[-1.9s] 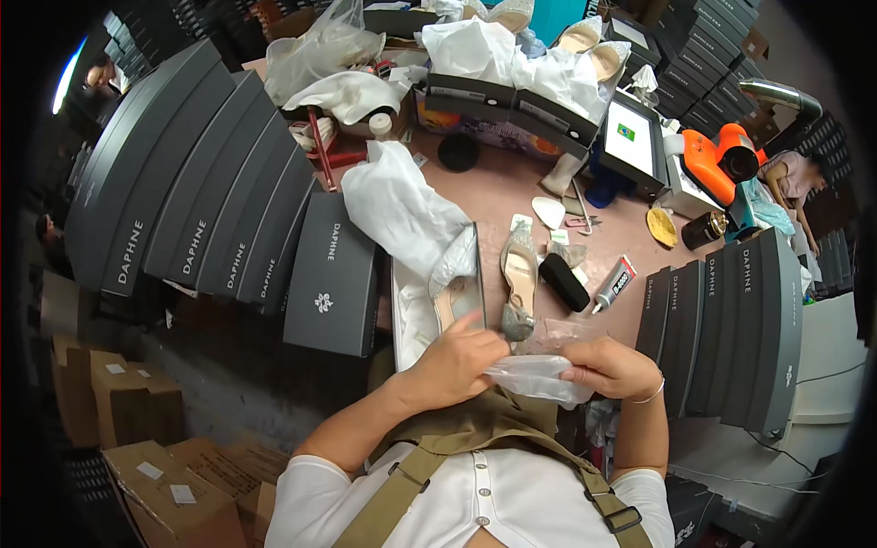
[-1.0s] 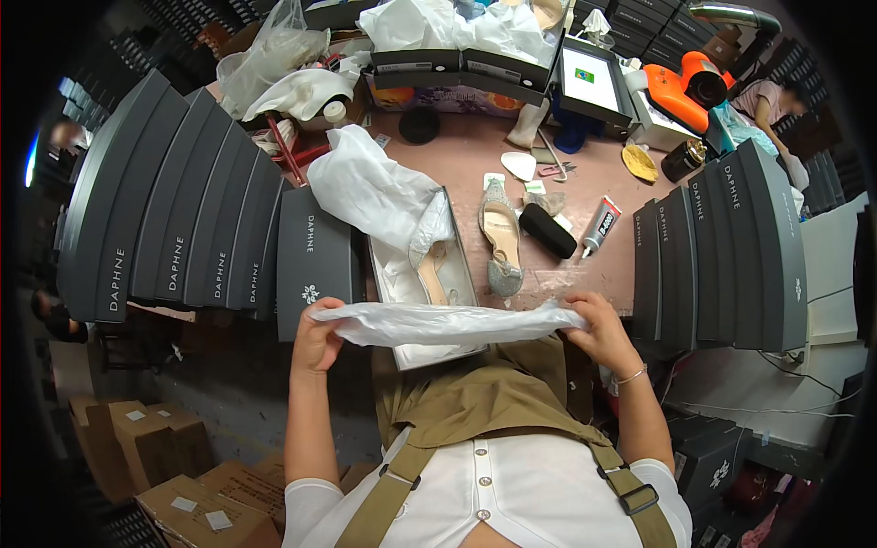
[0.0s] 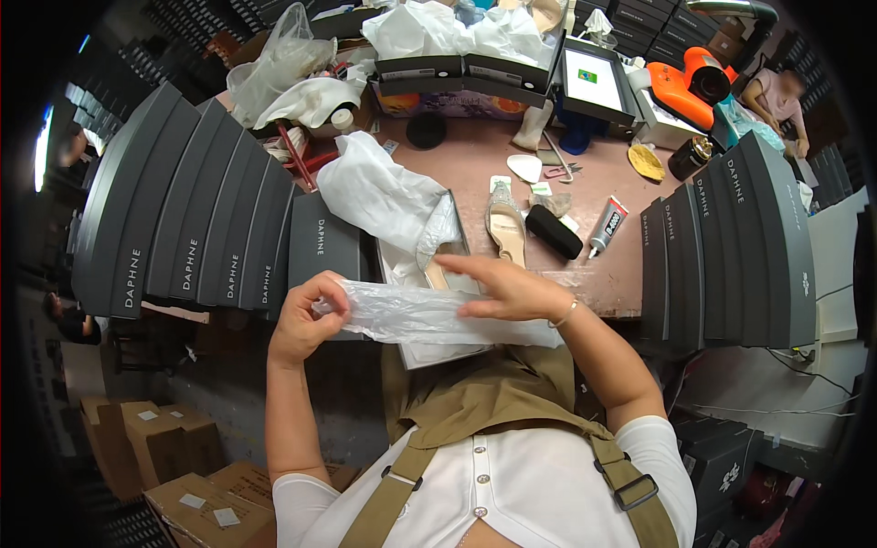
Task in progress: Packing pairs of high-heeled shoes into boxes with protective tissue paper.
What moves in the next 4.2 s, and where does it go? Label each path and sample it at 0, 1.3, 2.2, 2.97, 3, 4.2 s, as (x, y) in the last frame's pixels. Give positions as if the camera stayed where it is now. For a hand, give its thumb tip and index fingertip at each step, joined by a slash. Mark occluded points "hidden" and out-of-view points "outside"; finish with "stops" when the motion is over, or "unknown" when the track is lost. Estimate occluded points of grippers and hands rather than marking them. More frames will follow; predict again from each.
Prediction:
translucent plastic wrapping sheet: (432, 315) (587, 225) (429, 310) (439, 313) (437, 313) (426, 324)
silver glitter high-heeled shoe: (506, 230) (503, 246) (481, 395) (487, 397) (487, 397) (465, 373)
left hand: (343, 317)/(342, 307) (516, 259)/(515, 253) (467, 340)/(469, 318) (450, 329)/(455, 316) (449, 329)/(453, 315) (476, 354)/(477, 336)
right hand: (466, 306)/(451, 272) (613, 263)/(610, 241) (496, 348)/(481, 320) (506, 333)/(501, 318) (503, 334)/(500, 317) (516, 308)/(505, 298)

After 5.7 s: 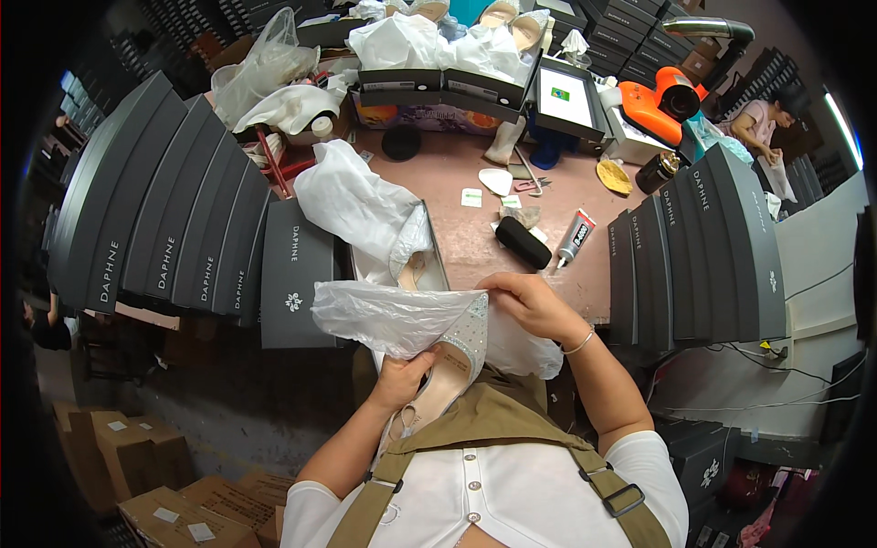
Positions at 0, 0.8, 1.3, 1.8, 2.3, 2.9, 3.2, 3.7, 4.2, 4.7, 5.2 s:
translucent plastic wrapping sheet: (418, 319) (454, 345) (405, 368) (367, 341) (440, 325) (453, 327) (448, 319) (427, 298) (433, 309) (422, 306) (420, 289)
silver glitter high-heeled shoe: (445, 373) (429, 384) (441, 377) (439, 380) (426, 354) (434, 356) (429, 346) (435, 344) (442, 357) (437, 358) (443, 351)
left hand: (434, 353)/(435, 327) (440, 353)/(437, 309) (405, 356)/(421, 331) (423, 384)/(432, 349) (421, 328)/(431, 295) (435, 332)/(430, 303) (429, 322)/(423, 290) (416, 306)/(402, 281) (429, 318)/(415, 279) (417, 318)/(404, 281) (423, 321)/(395, 275)
right hand: (493, 298)/(481, 285) (459, 390)/(445, 372) (475, 311)/(467, 313) (480, 307)/(470, 311) (456, 358)/(435, 338) (454, 384)/(451, 374) (478, 289)/(474, 270) (420, 275)/(425, 267) (452, 364)/(444, 326) (440, 357)/(434, 335) (438, 308)/(434, 271)

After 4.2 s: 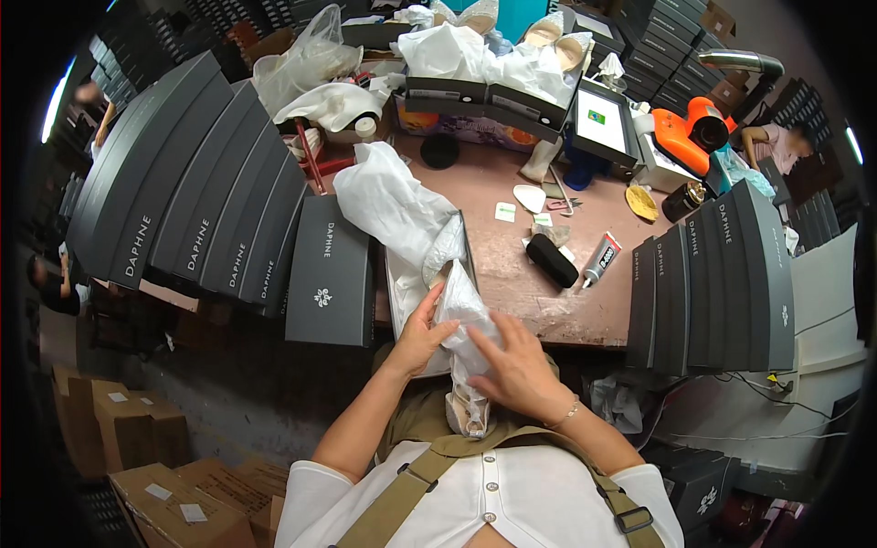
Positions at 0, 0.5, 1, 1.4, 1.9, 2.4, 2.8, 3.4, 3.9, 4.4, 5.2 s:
translucent plastic wrapping sheet: (463, 315) (451, 311) (454, 294) (477, 293) (471, 289) (510, 256) (486, 240) (530, 361) (523, 372) (493, 354) (430, 405)
silver glitter high-heeled shoe: (467, 363) (461, 364) (469, 357) (481, 351) (476, 350) (505, 320) (494, 284) (533, 274) (517, 308) (473, 310) (443, 342)
silver glitter high-heeled shoe: (443, 253) (443, 253) (443, 253) (443, 253) (443, 253) (443, 253) (449, 286) (454, 277) (464, 297) (436, 245) (436, 245)
black oval sponge: (551, 260) (551, 260) (551, 260) (551, 260) (551, 260) (551, 260) (551, 260) (551, 260) (551, 260) (551, 260) (478, 269)
left hand: (457, 324)/(446, 284) (446, 323)/(435, 285) (452, 326)/(430, 279) (472, 323)/(463, 273) (464, 313)/(455, 273) (467, 310)/(449, 266) (432, 314)/(445, 304) (446, 298)/(461, 275) (451, 299)/(465, 279) (459, 280)/(471, 271) (469, 349)/(467, 338)
right hand: (477, 371)/(474, 333) (465, 363)/(461, 341) (467, 315)/(467, 279) (497, 321)/(497, 278) (490, 321)/(490, 278) (528, 290)/(528, 253) (518, 297)/(509, 274) (533, 297)/(530, 291) (526, 295)/(505, 297) (481, 290)/(474, 298) (498, 295)/(479, 271)

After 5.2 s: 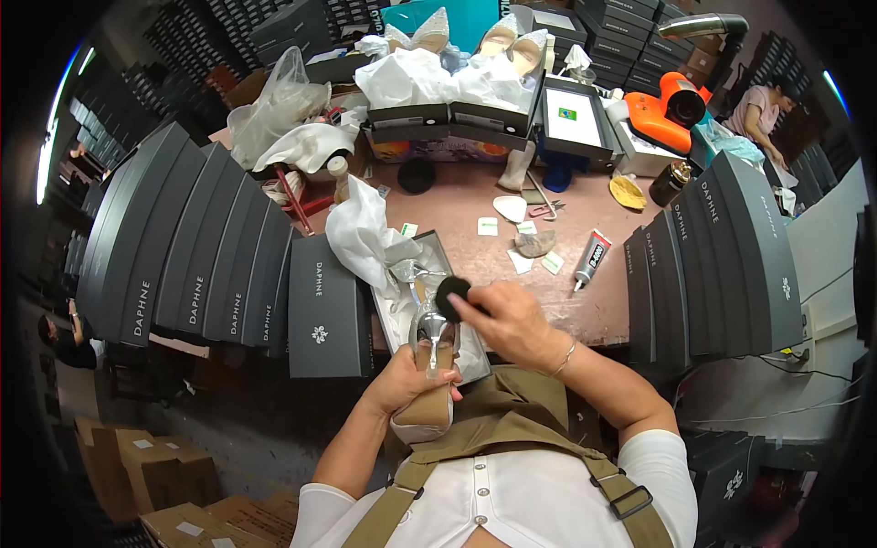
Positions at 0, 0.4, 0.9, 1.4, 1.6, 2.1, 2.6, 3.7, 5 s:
translucent plastic wrapping sheet: (419, 430) (392, 429) (410, 433) (518, 358) (518, 348) (518, 322) stops
silver glitter high-heeled shoe: (429, 370) (404, 363) (408, 368) (508, 297) (512, 281) (482, 277) stops
silver glitter high-heeled shoe: (418, 281) (418, 281) (418, 281) (418, 281) (428, 307) (432, 342) (438, 347) (531, 290) (475, 320)
black oval sponge: (454, 297) (439, 311) (422, 322) (539, 283) (520, 278) (431, 311) (437, 291) (537, 264) (537, 264)
white fabric shoe bag: (364, 236) (364, 236) (364, 236) (364, 236) (364, 236) (364, 236) (364, 236) (373, 251) (438, 253)
left hand: (456, 374)/(455, 362) (432, 379)/(435, 365) (375, 321)/(427, 319) (479, 297)/(467, 309) (432, 300)/(411, 293) (447, 341)/(447, 324) (417, 315)/(434, 302) (404, 290)/(396, 285) (391, 276)/(385, 267)
right hand: (478, 318)/(453, 299) (466, 333)/(436, 319) (440, 357)/(415, 328) (528, 308)/(532, 271) (520, 296)/(522, 270) (466, 326)/(433, 318) (458, 323)/(438, 297) (548, 379)/(524, 336) (496, 337)/(470, 320)

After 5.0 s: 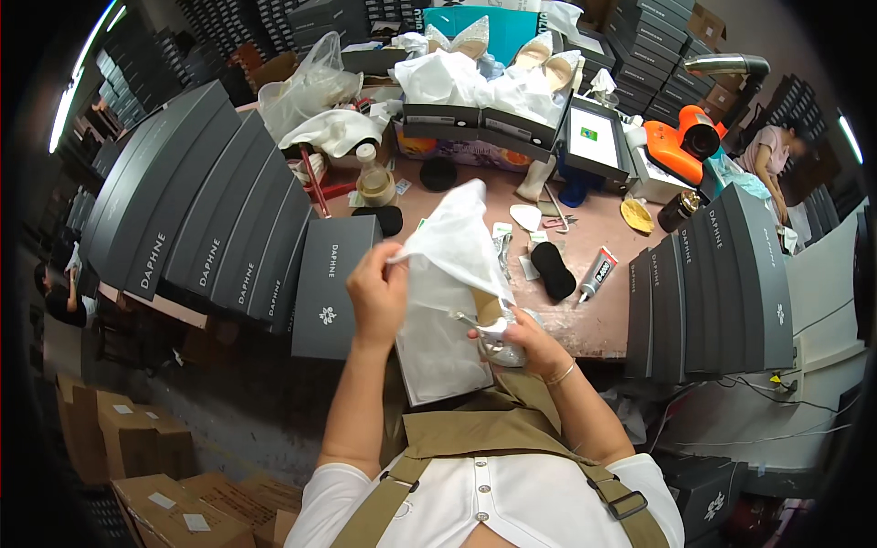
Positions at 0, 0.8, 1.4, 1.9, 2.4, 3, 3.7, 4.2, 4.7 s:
translucent plastic wrapping sheet: (525, 322) (525, 322) (525, 322) (525, 322) (525, 322) (525, 322) (525, 322) (537, 344) (537, 328)
silver glitter high-heeled shoe: (503, 253) (503, 253) (503, 253) (503, 253) (503, 253) (503, 253) (503, 253) (503, 286) (513, 269)
white fabric shoe bag: (456, 247) (496, 287) (451, 303) (525, 307) (480, 286) (438, 355) (466, 347) stops
white fabric shoe bag: (438, 349) (438, 349) (441, 334) (444, 321) (399, 230) (401, 301) (386, 268) (308, 256) (410, 265)
left hand: (411, 262)/(407, 253) (517, 403)/(538, 390) (409, 326)/(415, 311) (468, 377)/(491, 326) (344, 221)/(342, 226) (421, 375)/(414, 357) (402, 332)/(398, 307) (302, 281)/(282, 269) (438, 317)/(434, 298)
right hand: (507, 332)/(479, 315) (499, 313)/(491, 282) (434, 333)/(434, 297) (532, 340)/(503, 327) (487, 343)/(471, 336) (453, 338)/(464, 314) (448, 316)/(449, 287) (497, 312)/(505, 305) (543, 319)/(543, 300)

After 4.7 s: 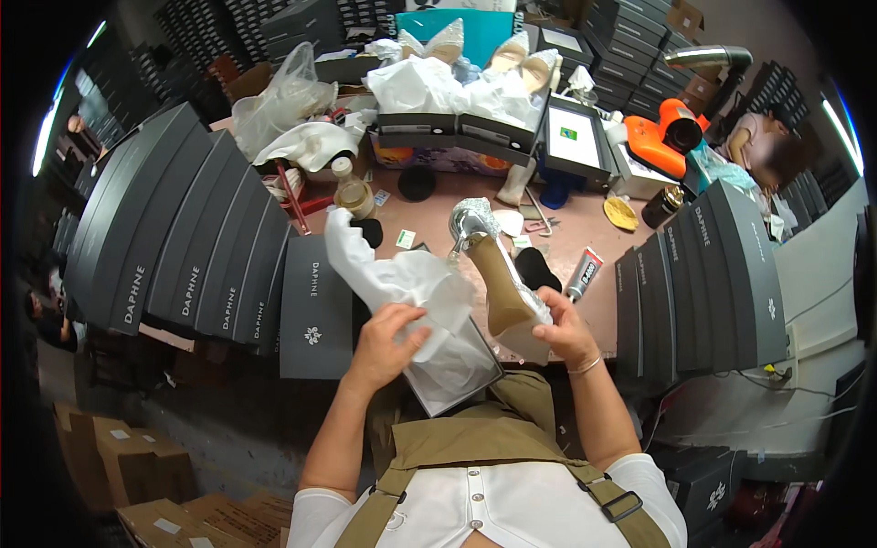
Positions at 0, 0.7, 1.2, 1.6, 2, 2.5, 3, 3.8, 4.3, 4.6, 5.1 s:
translucent plastic wrapping sheet: (528, 338) (527, 308) (526, 285) (489, 262) (456, 278) hidden hidden hidden hidden hidden hidden
silver glitter high-heeled shoe: (500, 281) (526, 323) (562, 351) (521, 307) (508, 319) (486, 347) hidden hidden hidden hidden hidden
white fabric shoe bag: (395, 278) (459, 235) (456, 218) (451, 260) (455, 240) (442, 230) (479, 270) (510, 289) (443, 295) (446, 298) (419, 304)
left hand: (426, 331)/(421, 312) (466, 336)/(467, 321) (424, 230)/(408, 206) (430, 303)/(420, 274) (429, 276)/(420, 261) (402, 254)/(393, 237) (484, 346)/(496, 331) (478, 409)/(469, 363) (357, 302)/(362, 250) (404, 275)/(390, 259) (449, 340)/(423, 307)
right hand: (533, 330)/(532, 309) (532, 341)/(493, 294) (649, 413)/(604, 384) (600, 320)/(547, 313) (588, 329)/(549, 325) (533, 367)/(498, 346) (481, 330)/(477, 308) (498, 317)/(498, 284) (544, 338)/(520, 293) (466, 360)/(475, 293) (469, 354)/(450, 314)

